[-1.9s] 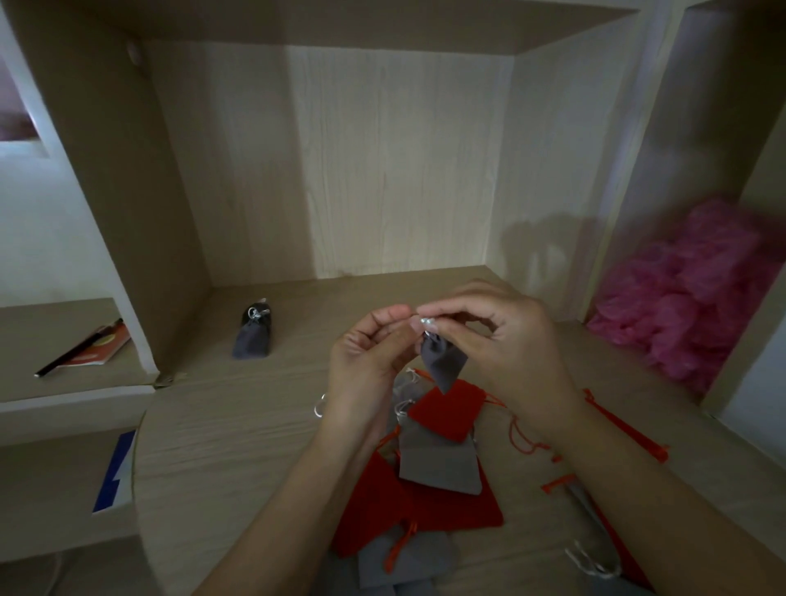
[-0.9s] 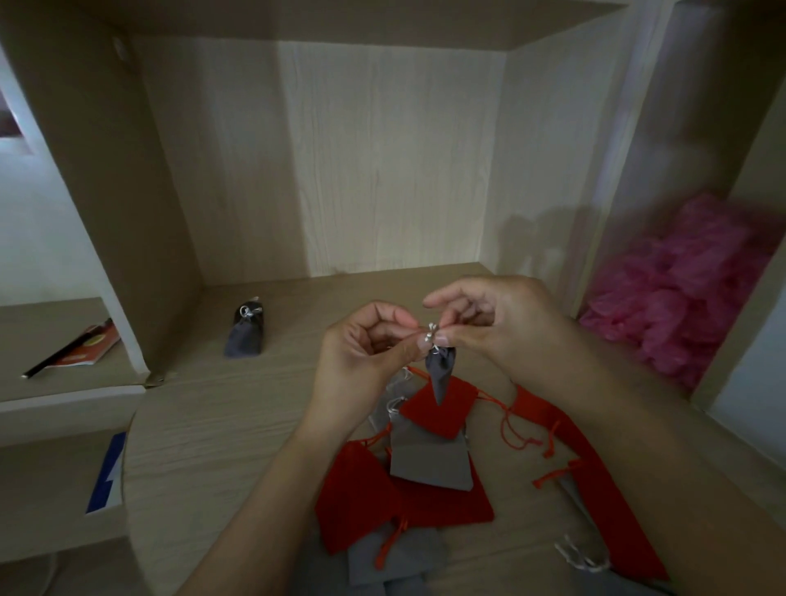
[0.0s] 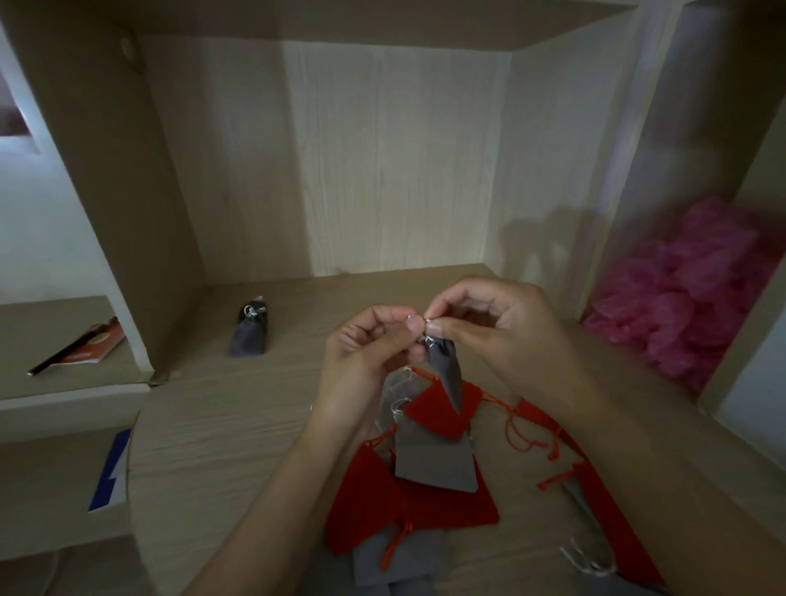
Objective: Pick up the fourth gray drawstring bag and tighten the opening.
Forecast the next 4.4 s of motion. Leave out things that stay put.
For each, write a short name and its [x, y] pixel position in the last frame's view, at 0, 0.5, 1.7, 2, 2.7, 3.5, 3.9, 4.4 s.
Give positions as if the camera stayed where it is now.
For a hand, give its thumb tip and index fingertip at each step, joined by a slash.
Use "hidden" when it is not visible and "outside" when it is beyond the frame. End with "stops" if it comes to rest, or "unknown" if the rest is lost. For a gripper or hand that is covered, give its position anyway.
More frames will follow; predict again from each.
small gray drawstring bag: [445, 367] [439, 374] [440, 369] [432, 376] [428, 378] [423, 380] [432, 370] [434, 369]
left hand: [420, 328]/[422, 322] [425, 335]/[424, 328] [422, 342]/[422, 313] [420, 326]/[421, 317] [415, 333]/[402, 318] [414, 323]/[415, 320] [416, 319]/[409, 309] [422, 324]/[417, 308]
right hand: [426, 326]/[425, 321] [429, 331]/[417, 321] [421, 325]/[419, 315] [425, 324]/[423, 311] [422, 320]/[408, 312] [419, 322]/[405, 311] [426, 310]/[416, 307] [430, 308]/[417, 304]

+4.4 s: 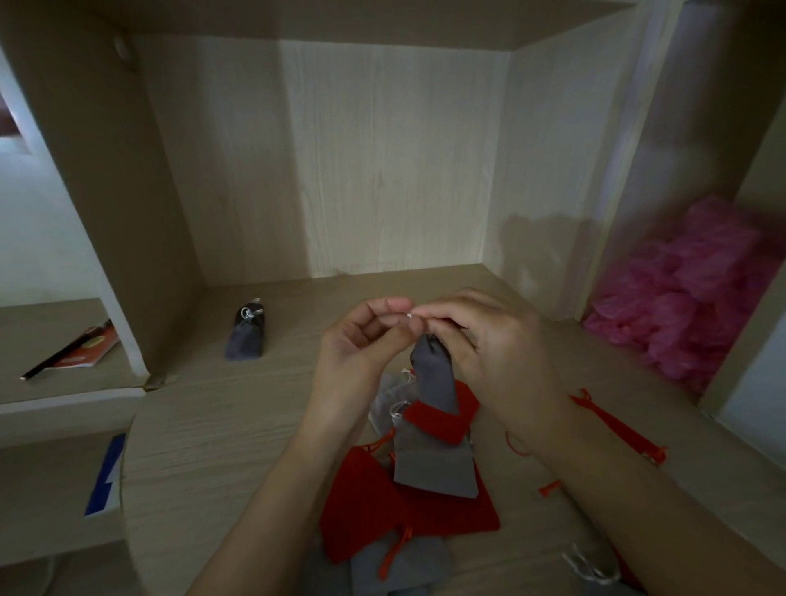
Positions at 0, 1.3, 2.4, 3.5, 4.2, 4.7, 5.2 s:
small gray drawstring bag: [434, 374] [426, 367] [455, 396] [417, 389] [419, 391] [448, 396] [429, 383]
left hand: [421, 327]/[416, 310] [411, 320]/[413, 313] [428, 347]/[443, 340] [433, 350]/[414, 337] [416, 345]/[418, 356] [430, 360]/[430, 359] [417, 348]/[421, 353]
right hand: [429, 311]/[416, 307] [423, 318]/[442, 301] [439, 326]/[456, 331] [414, 346]/[421, 352] [414, 347]/[413, 343] [420, 356]/[423, 355] [410, 344]/[411, 337]

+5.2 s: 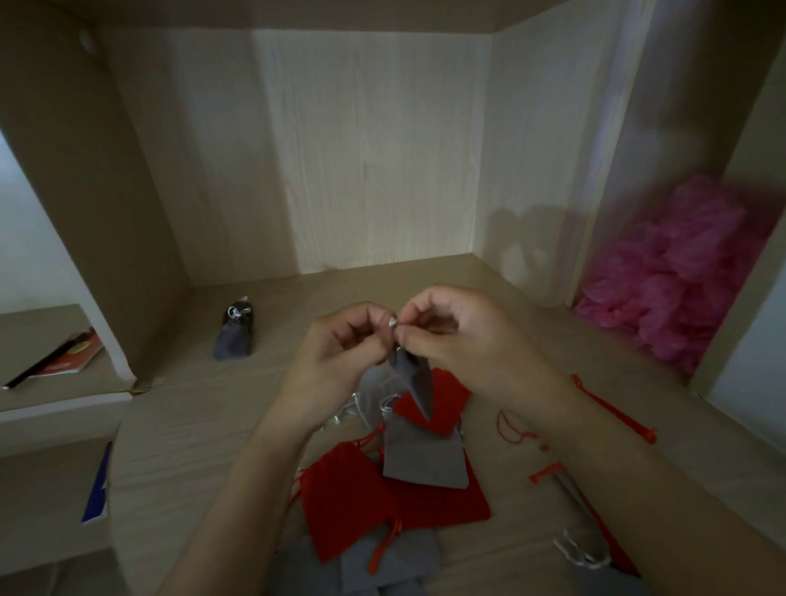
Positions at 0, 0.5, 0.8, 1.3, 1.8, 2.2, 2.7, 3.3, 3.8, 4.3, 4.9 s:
small gray drawstring bag: [413, 376] [463, 390] [455, 393] [431, 379] [444, 368] [461, 382] [436, 419] [402, 461] [387, 425] [391, 390] [386, 354]
left hand: [399, 340]/[404, 345] [420, 356]/[423, 350] [417, 367]/[421, 350] [395, 335]/[405, 347] [413, 329]/[408, 334] [417, 341]/[419, 339] [412, 359]/[408, 349] [411, 383]/[403, 349] [409, 356]/[405, 355] [417, 351]/[415, 343] [398, 323]/[406, 314]
right hand: [392, 336]/[392, 330] [402, 347]/[426, 361] [394, 354]/[415, 355] [388, 350]/[390, 343] [409, 317]/[407, 334] [421, 335]/[411, 334] [417, 353]/[404, 345] [411, 386]/[402, 368] [408, 372]/[404, 359] [413, 347]/[412, 341] [410, 316]/[408, 315]

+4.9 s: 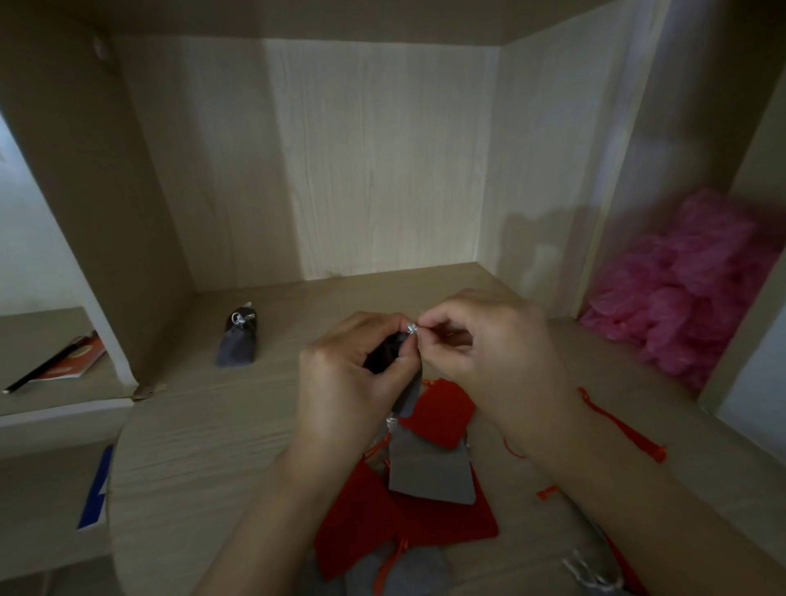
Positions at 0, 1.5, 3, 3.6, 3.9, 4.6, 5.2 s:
small gray drawstring bag: [395, 366] [399, 384] [417, 393] [420, 380] [420, 388] [414, 382] [419, 388]
left hand: [408, 335]/[416, 325] [405, 340]/[409, 341] [420, 348]/[446, 360] [413, 347]/[416, 345] [418, 343]/[420, 342] [413, 340]/[424, 330] [421, 341]/[422, 331]
right hand: [420, 328]/[418, 327] [409, 333]/[409, 329] [431, 350]/[443, 358] [429, 345]/[431, 360] [426, 343]/[427, 357] [419, 342]/[416, 335] [430, 333]/[432, 343]

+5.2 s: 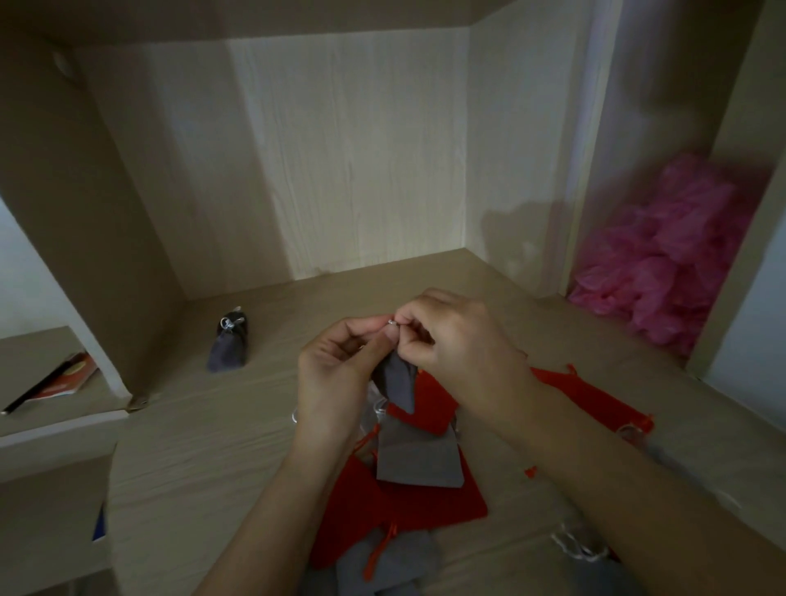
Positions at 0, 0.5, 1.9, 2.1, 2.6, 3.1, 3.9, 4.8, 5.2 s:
small gray drawstring bag: [397, 377] [395, 373] [388, 372] [382, 362] [405, 359] [391, 363] [385, 369] [419, 376] [410, 368]
left hand: [394, 331]/[396, 320] [391, 327]/[390, 321] [390, 330]/[381, 312] [403, 338]/[385, 307] [404, 344]/[408, 333] [397, 342]/[391, 336] [391, 343]/[388, 313] [379, 329]/[388, 334] [426, 371]/[392, 327]
right hand: [404, 322]/[407, 332] [403, 326]/[396, 328] [395, 328]/[390, 322] [394, 330]/[391, 315] [412, 316]/[404, 303] [403, 324]/[390, 296] [396, 313]/[385, 305] [400, 332]/[396, 336] [396, 316]/[395, 329]

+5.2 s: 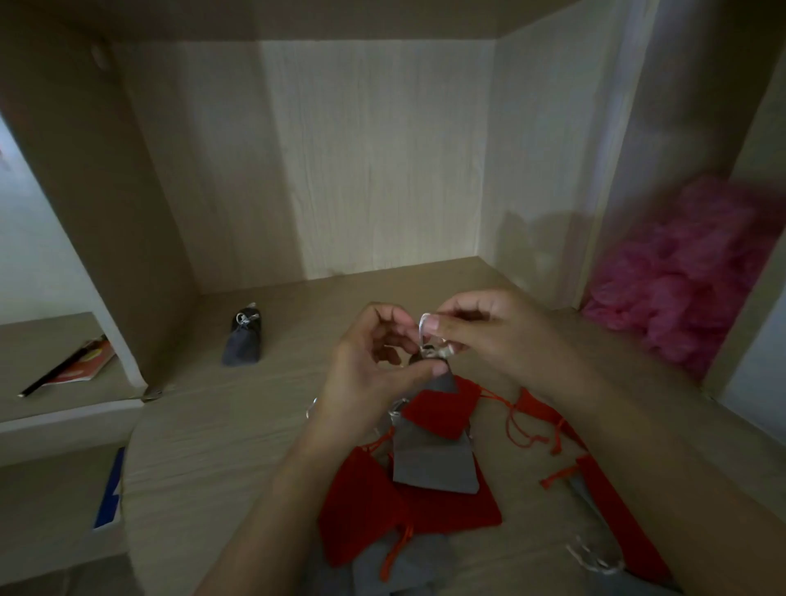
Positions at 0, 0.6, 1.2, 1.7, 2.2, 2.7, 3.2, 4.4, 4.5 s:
small gray drawstring bag: [434, 372] [423, 350] [473, 365] [422, 348] [420, 351] [427, 378] [427, 377] [423, 321] [426, 292]
left hand: [450, 376]/[416, 331] [419, 337]/[420, 330] [437, 368]/[440, 356] [422, 335]/[424, 355] [406, 333]/[427, 341] [406, 339]/[415, 327] [423, 349]/[434, 338] [432, 335]/[431, 335] [432, 347]/[431, 329]
right hand: [422, 320]/[421, 333] [453, 290]/[453, 306] [448, 303]/[452, 306] [432, 339]/[424, 329] [420, 341]/[423, 337] [430, 329]/[407, 328] [445, 290]/[438, 355] [423, 325]/[417, 326] [418, 329]/[412, 332]

